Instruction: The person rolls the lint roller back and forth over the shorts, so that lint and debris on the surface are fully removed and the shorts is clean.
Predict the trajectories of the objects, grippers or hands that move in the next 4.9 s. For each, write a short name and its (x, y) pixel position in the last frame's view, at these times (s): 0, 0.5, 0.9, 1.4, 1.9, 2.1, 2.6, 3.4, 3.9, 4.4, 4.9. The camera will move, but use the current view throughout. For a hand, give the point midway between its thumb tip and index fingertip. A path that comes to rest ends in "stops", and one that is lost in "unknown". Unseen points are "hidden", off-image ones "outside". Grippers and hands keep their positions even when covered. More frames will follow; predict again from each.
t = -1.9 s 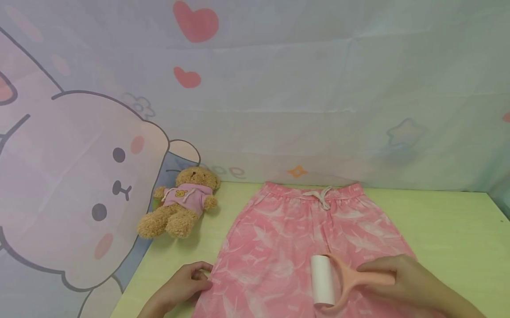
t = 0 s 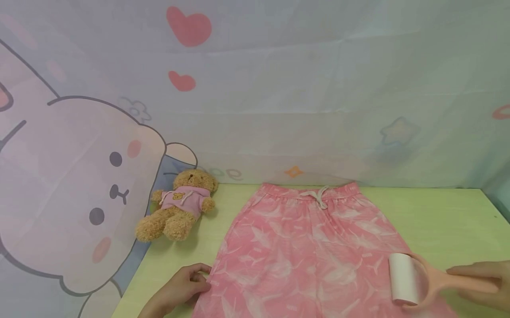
lint roller with peach handle: (434, 281) (422, 280) (413, 279) (401, 278) (375, 274) (365, 273) (343, 273) (380, 213) (402, 199) (407, 200) hidden

